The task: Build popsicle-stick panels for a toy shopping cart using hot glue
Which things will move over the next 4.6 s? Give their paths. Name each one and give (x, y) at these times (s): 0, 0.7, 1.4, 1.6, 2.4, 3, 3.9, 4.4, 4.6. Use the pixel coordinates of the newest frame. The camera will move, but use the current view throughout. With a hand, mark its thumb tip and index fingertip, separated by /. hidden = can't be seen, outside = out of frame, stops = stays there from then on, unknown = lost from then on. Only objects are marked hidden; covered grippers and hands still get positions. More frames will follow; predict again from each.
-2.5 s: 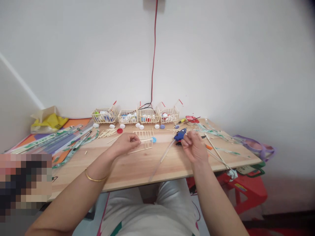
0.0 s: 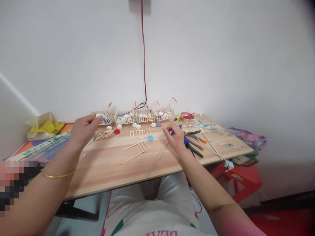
short wooden stick: hidden hidden hidden (108, 126) (137, 144) (137, 147) hidden hidden hidden
left hand: (104, 116)/(95, 128) (111, 129)/(110, 129) (112, 134)/(111, 134) (112, 129)/(112, 127) (136, 138)/(134, 138) (136, 156)/(135, 144) (137, 155)/(135, 147) stops
right hand: (165, 128)/(167, 132) (166, 132)/(167, 135) (166, 132)/(167, 135) (166, 132)/(167, 136) (137, 142)/(140, 145) (138, 147)/(142, 150) (138, 150)/(141, 151) stops

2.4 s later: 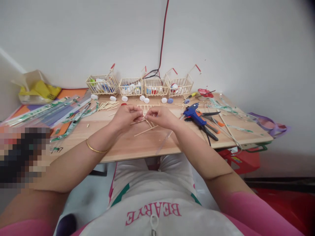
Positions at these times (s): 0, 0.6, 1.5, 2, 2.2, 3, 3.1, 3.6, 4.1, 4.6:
short wooden stick: (146, 119) (144, 122) hidden hidden hidden (144, 126) (144, 126) (144, 126) hidden hidden
left hand: (145, 113)/(142, 113) (143, 133)/(141, 120) (144, 132)/(142, 123) (144, 129)/(142, 124) (143, 129)/(142, 124) (142, 130)/(141, 123) (141, 130)/(141, 123) (143, 129)/(142, 125) (143, 131)/(145, 130) (143, 130)/(145, 130)
right hand: (146, 117)/(148, 121) (145, 123)/(150, 127) (145, 126)/(148, 127) (146, 126)/(147, 128) (146, 126)/(148, 128) (153, 118)/(153, 118) (154, 123)/(152, 116) (152, 131)/(146, 120) (147, 126)/(148, 126) (147, 126)/(149, 127)

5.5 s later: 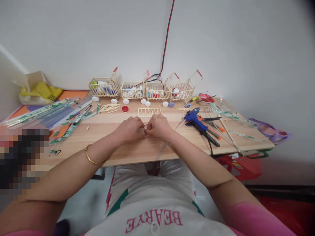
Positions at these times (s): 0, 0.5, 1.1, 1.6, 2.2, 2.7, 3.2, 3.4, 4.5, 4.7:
short wooden stick: hidden (148, 124) (145, 113) (146, 116) (150, 115) (151, 115) (151, 115) (151, 115) (149, 114) (146, 113)
blue hot glue gun: (192, 116) (192, 116) (193, 115) (198, 110) (176, 125) stops
left hand: (144, 136)/(144, 132) (149, 124)/(146, 125) (148, 110)/(147, 110) (151, 117)/(147, 116) (150, 116)/(152, 116) (151, 117)/(153, 118) (151, 117)/(153, 119) (151, 117)/(153, 118) (152, 118)/(149, 117) (148, 113)/(145, 116)
right hand: (146, 130)/(149, 131) (150, 121)/(151, 124) (191, 121)/(198, 110) (197, 115)/(200, 113) (169, 130)/(170, 135) (167, 131)/(170, 133) unknown

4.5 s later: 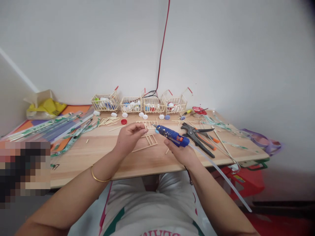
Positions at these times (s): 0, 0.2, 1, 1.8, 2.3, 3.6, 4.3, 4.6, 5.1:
short wooden stick: (146, 127) (143, 127) (142, 126) (142, 128) (143, 128) (145, 141) (147, 141) hidden hidden
blue hot glue gun: (172, 136) (171, 137) (167, 142) (183, 126) (192, 128) stops
left hand: (148, 131)/(146, 130) (145, 127)/(143, 129) (142, 124)/(140, 128) (143, 126)/(141, 130) (146, 128)/(144, 130) (143, 150)/(140, 142) (142, 148)/(140, 141) stops

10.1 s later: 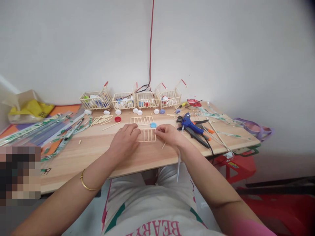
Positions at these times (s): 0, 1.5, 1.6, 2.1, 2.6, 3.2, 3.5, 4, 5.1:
left hand: (137, 141)/(140, 134) (144, 132)/(142, 132) (143, 133)/(142, 133) (141, 132)/(141, 134) (142, 138)/(142, 135) (141, 138)/(142, 136) (141, 137)/(141, 136) (141, 136)/(138, 138) (140, 136)/(135, 140)
right hand: (155, 132)/(159, 137) (150, 128)/(151, 122) (148, 132)/(149, 124) (146, 135)/(148, 130) (145, 135)/(146, 134) (146, 136)/(146, 134) (150, 137)/(149, 133) (149, 136)/(150, 132) (151, 135)/(150, 132)

